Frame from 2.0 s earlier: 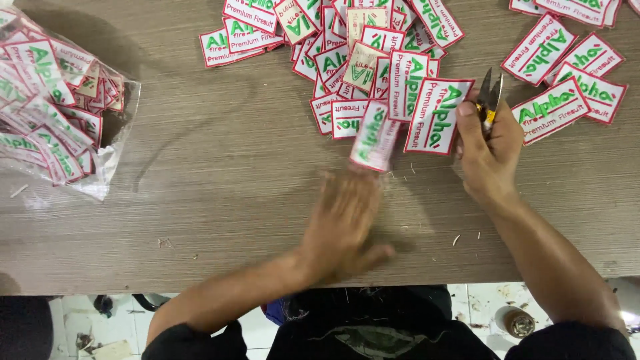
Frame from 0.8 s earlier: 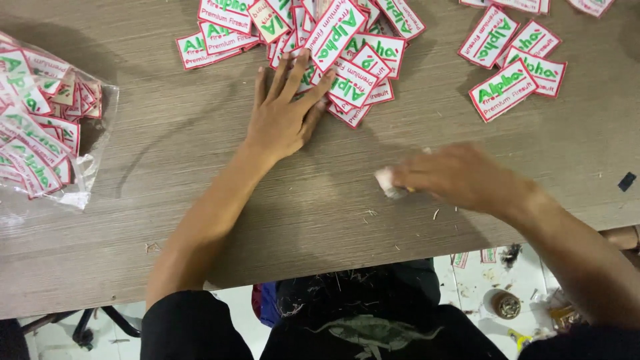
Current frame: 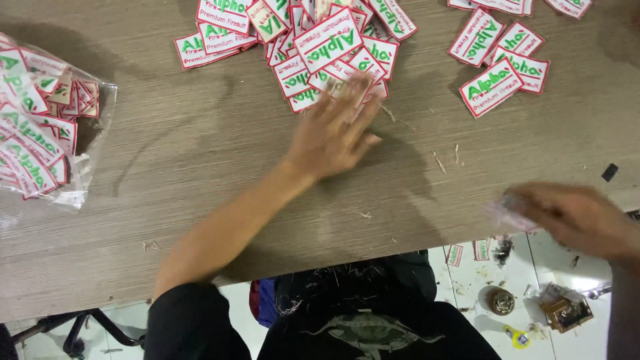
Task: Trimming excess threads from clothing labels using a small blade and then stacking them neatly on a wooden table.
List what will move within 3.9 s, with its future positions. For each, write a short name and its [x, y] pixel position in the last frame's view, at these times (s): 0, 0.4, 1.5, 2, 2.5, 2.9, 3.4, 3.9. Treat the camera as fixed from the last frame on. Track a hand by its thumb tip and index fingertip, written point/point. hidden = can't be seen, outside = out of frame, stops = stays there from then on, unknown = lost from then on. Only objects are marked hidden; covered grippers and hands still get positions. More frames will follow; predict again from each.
yellow thread snips: [516, 204] [590, 128] [413, 108] [409, 99] stops
stack of Alpha labels: [510, 215] [551, 143] [310, 114] [297, 119] [316, 114] [323, 104] [309, 122] [306, 127]
loose pile of Alpha labels: [330, 50] [304, 7] stops
left hand: [378, 133]/[377, 83] [471, 325]/[518, 304] [302, 86]/[305, 88] [295, 105]/[310, 74] [239, 107]/[263, 112] [260, 91]/[246, 56] [254, 82]/[232, 52] [301, 115]/[310, 123]
right hand: [519, 207]/[502, 200] [566, 133]/[557, 134] [414, 110]/[416, 101] [360, 119]/[372, 101] [331, 125]/[334, 132] [336, 115]/[338, 125] [325, 133]/[330, 141] [323, 139]/[326, 145]

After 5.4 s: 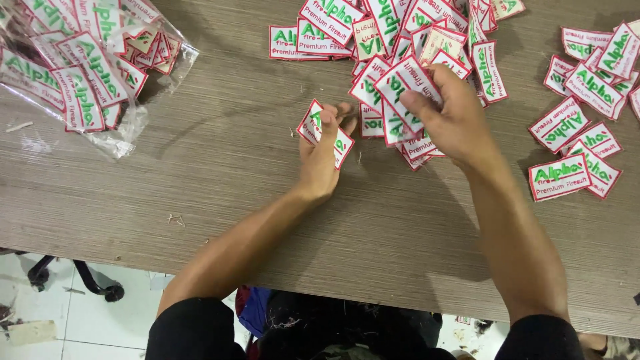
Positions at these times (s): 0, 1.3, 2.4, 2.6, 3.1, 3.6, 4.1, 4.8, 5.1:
stack of Alpha labels: [325, 134] [330, 125] [330, 122] [329, 120] [337, 126] [359, 152] [371, 171] [365, 159] [362, 160]
red-bordered Alpha label: [410, 92] [344, 110] hidden hidden hidden hidden hidden hidden hidden
red-bordered Alpha label: hidden [434, 127] [403, 116] [419, 106] [401, 123] [380, 157] hidden hidden hidden
left hand: [326, 113]/[336, 111] [339, 101]/[359, 92] [365, 122]/[353, 98] [348, 111]/[344, 91] [356, 114]/[360, 98] [375, 144]/[384, 112] [390, 178]/[387, 103] [379, 155]/[391, 130] [339, 155]/[386, 126]
right hand: [403, 94]/[407, 85] [355, 201]/[338, 190] [401, 110]/[408, 101] [424, 97]/[422, 105] [401, 116]/[415, 99] [390, 129]/[387, 120] [431, 110]/[419, 121] [448, 101]/[430, 149] [367, 226]/[363, 133]

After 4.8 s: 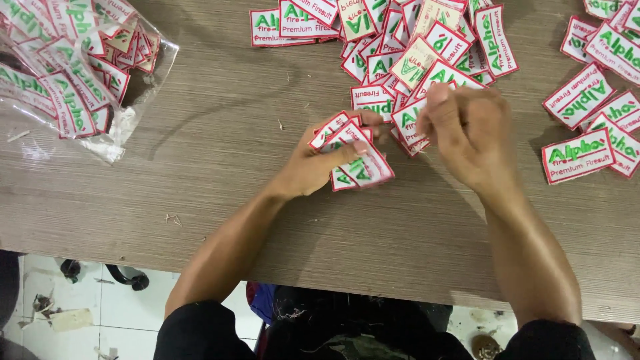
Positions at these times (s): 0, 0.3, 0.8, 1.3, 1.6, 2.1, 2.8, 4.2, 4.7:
stack of Alpha labels: [352, 153] [347, 156] [352, 161] [314, 124] [319, 127] [336, 140] [336, 144] [351, 157] [339, 134]
red-bordered Alpha label: hidden [456, 89] [456, 89] [473, 78] [481, 73] [393, 118] [378, 120] hidden hidden
left hand: [366, 149]/[379, 120] [319, 153]/[374, 116] [361, 174]/[380, 122] [322, 96]/[342, 96] [345, 114]/[346, 102] [380, 153]/[375, 122] [380, 145]/[376, 115] [382, 174]/[387, 143] [365, 138]/[362, 122]
right hand: [435, 87]/[422, 139] [358, 223]/[343, 127] [358, 209]/[344, 123] [413, 118]/[454, 59] [476, 64]/[492, 76] [400, 102]/[396, 107] [385, 114]/[398, 123] [356, 219]/[354, 117] [445, 86]/[446, 79]

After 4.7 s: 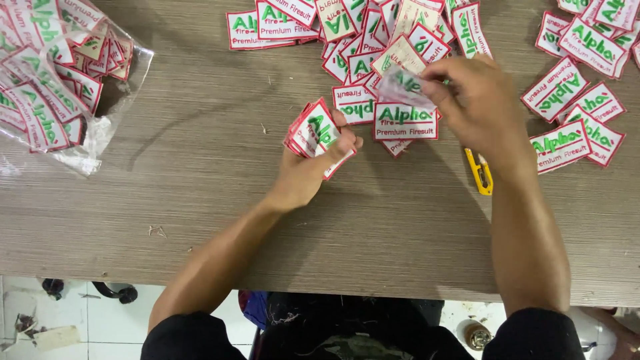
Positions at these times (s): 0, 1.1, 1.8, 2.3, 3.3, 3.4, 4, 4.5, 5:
stack of Alpha labels: [320, 137] [312, 137] [308, 139] [314, 143] [305, 138] [307, 140] [319, 144] [314, 138] [284, 129]
red-bordered Alpha label: [400, 60] [427, 62] [315, 144] hidden hidden hidden hidden hidden hidden
red-bordered Alpha label: [406, 120] [406, 120] [397, 126] [360, 139] [308, 139] hidden hidden hidden hidden
pair of Alpha labels: hidden hidden hidden hidden [397, 128] [397, 128] [410, 142] [407, 134] [397, 146]
left hand: [347, 140]/[343, 124] [341, 127]/[330, 119] [295, 115]/[329, 111] [304, 142]/[354, 112] [323, 112]/[327, 115] [325, 116]/[326, 120] [316, 139]/[351, 125] [349, 150]/[329, 119] [306, 114]/[308, 104]
right hand: [423, 84]/[423, 77] [420, 75]/[434, 85] [394, 135]/[410, 92] [376, 135]/[375, 117] [432, 88]/[394, 60] [420, 82]/[382, 66] [426, 135]/[416, 129] [417, 131]/[415, 120] [410, 143]/[420, 129]

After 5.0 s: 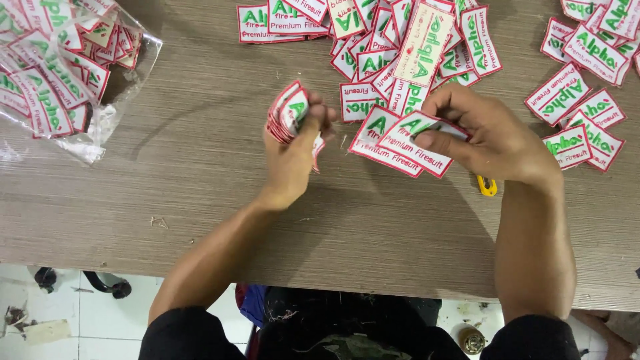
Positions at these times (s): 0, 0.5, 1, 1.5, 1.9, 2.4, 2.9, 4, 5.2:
stack of Alpha labels: [295, 122] [324, 129] [309, 122] [306, 122] [325, 141] [321, 139] [321, 139] [316, 135] [316, 134]
pair of Alpha labels: [408, 142] [426, 129] [416, 147] [416, 151] [412, 145] [405, 138] [402, 140] [409, 123] [413, 129]
left hand: [318, 108]/[320, 98] [371, 151]/[353, 115] [336, 115]/[333, 114] [334, 113]/[338, 108] [363, 151]/[358, 129] [356, 141]/[353, 127] [354, 140]/[352, 126] [345, 132]/[341, 116] [343, 126]/[339, 114]
right hand: [420, 140]/[431, 126] [431, 122]/[446, 104] [422, 140]/[439, 120] [426, 146]/[440, 123] [423, 143]/[434, 121] [428, 124]/[427, 133] [424, 129]/[408, 125] [439, 104]/[443, 102] [441, 108]/[433, 108]

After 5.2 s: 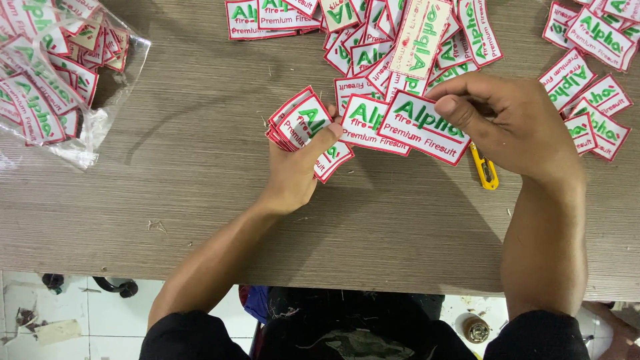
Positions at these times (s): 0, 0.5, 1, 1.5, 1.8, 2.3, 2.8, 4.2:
stack of Alpha labels: [310, 133] [310, 133] [310, 134] [321, 142] [335, 147] [352, 171] [340, 155] [344, 170]
pair of Alpha labels: [410, 126] [410, 126] [408, 126] [370, 138] [349, 144] hidden hidden hidden
cream-backed Alpha label: [420, 37] [420, 37] [420, 37] [420, 37] [420, 37] [420, 37] [423, 32] [349, 173]
left hand: [338, 124]/[333, 111] [338, 126]/[333, 110] [338, 125]/[335, 113] [361, 173]/[353, 128] [355, 169]/[358, 142] [353, 172]/[374, 153] [367, 162]/[368, 127] [346, 179]/[376, 132]
right hand: [439, 102]/[431, 102] [435, 110]/[429, 102] [434, 110]/[430, 101] [377, 127]/[378, 128] [357, 169]/[362, 92] [341, 224]/[341, 131] [396, 61]/[456, 23] [360, 221]/[315, 141]

